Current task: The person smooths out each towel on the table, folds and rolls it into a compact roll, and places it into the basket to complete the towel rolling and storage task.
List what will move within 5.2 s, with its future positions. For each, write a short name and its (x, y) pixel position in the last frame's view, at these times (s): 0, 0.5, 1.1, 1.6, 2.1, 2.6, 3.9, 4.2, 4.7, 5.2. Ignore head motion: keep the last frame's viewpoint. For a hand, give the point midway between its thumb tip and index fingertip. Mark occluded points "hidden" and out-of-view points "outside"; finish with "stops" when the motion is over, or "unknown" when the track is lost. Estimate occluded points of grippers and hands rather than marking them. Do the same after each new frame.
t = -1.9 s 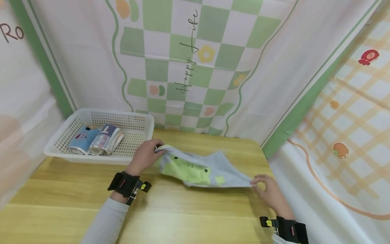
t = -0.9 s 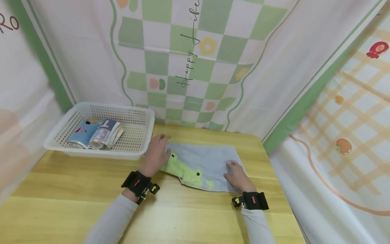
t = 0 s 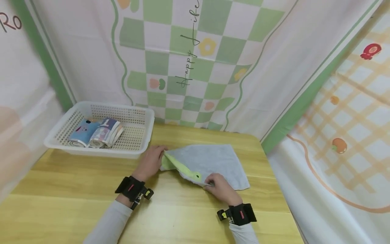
blue and green frog towel: (204, 165) (197, 170) (197, 171) (195, 174) (195, 176) (194, 178) (199, 181) stops
left hand: (171, 153) (187, 181) (180, 174) (164, 171) (165, 174) (162, 182) (170, 165) (170, 159) (169, 151) (168, 155)
right hand: (210, 189) (212, 174) (215, 184) (224, 195) (228, 187) (235, 191) (260, 195) (249, 171) (236, 163) (238, 167)

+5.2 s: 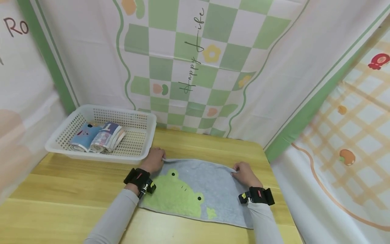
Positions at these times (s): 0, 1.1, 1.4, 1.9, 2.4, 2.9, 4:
blue and green frog towel: (198, 190) (202, 183) (203, 184) (202, 188) (201, 188) (200, 189) (199, 193)
left hand: (169, 161) (171, 151) (169, 161) (162, 178) (158, 195) (158, 197) (174, 189)
right hand: (240, 175) (257, 167) (256, 178) (256, 196) (251, 212) (254, 216) (244, 200)

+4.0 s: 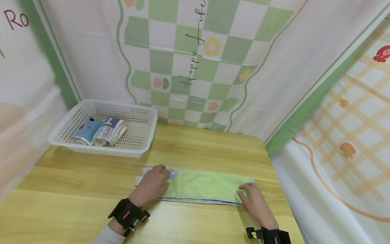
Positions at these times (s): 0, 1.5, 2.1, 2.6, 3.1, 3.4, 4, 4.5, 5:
blue and green frog towel: (200, 186) (210, 178) (212, 179) (212, 179) (203, 176) (197, 177) (197, 168) (189, 166) (179, 171)
left hand: (175, 182) (179, 172) (179, 171) (185, 168) (203, 165) (205, 167) (197, 173) (188, 157) (158, 168)
right hand: (243, 193) (255, 183) (267, 190) (267, 177) (227, 162) (205, 163) (190, 172) (197, 168) (199, 177)

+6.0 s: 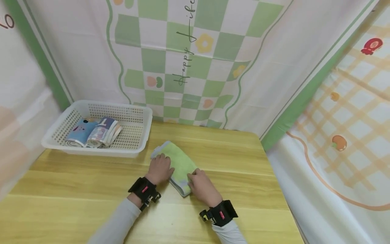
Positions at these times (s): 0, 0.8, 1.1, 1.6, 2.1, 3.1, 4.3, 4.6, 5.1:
blue and green frog towel: (177, 166) (186, 167) (185, 167) (185, 163) (186, 163) (184, 164) (182, 166) (182, 169) (182, 173)
left hand: (176, 169) (187, 160) (183, 162) (184, 185) (182, 182) (185, 177) (187, 172) (185, 173) (185, 179)
right hand: (193, 182) (192, 193) (191, 192) (191, 188) (190, 180) (192, 179) (192, 176) (189, 173) (191, 176)

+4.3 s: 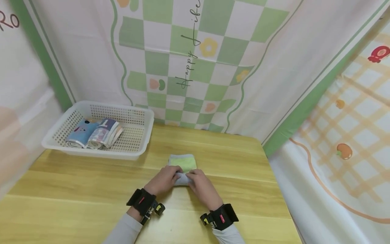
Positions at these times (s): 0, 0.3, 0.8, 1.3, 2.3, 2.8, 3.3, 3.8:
blue and green frog towel: (183, 169) (183, 173) (182, 178) (185, 175) (185, 182) (185, 184) (171, 165) (128, 121)
left hand: (188, 176) (186, 177) (186, 183) (189, 176) (191, 181) (188, 189) (174, 172) (129, 124)
right hand: (193, 181) (189, 177) (192, 180) (192, 178) (192, 184) (190, 185) (177, 165) (148, 143)

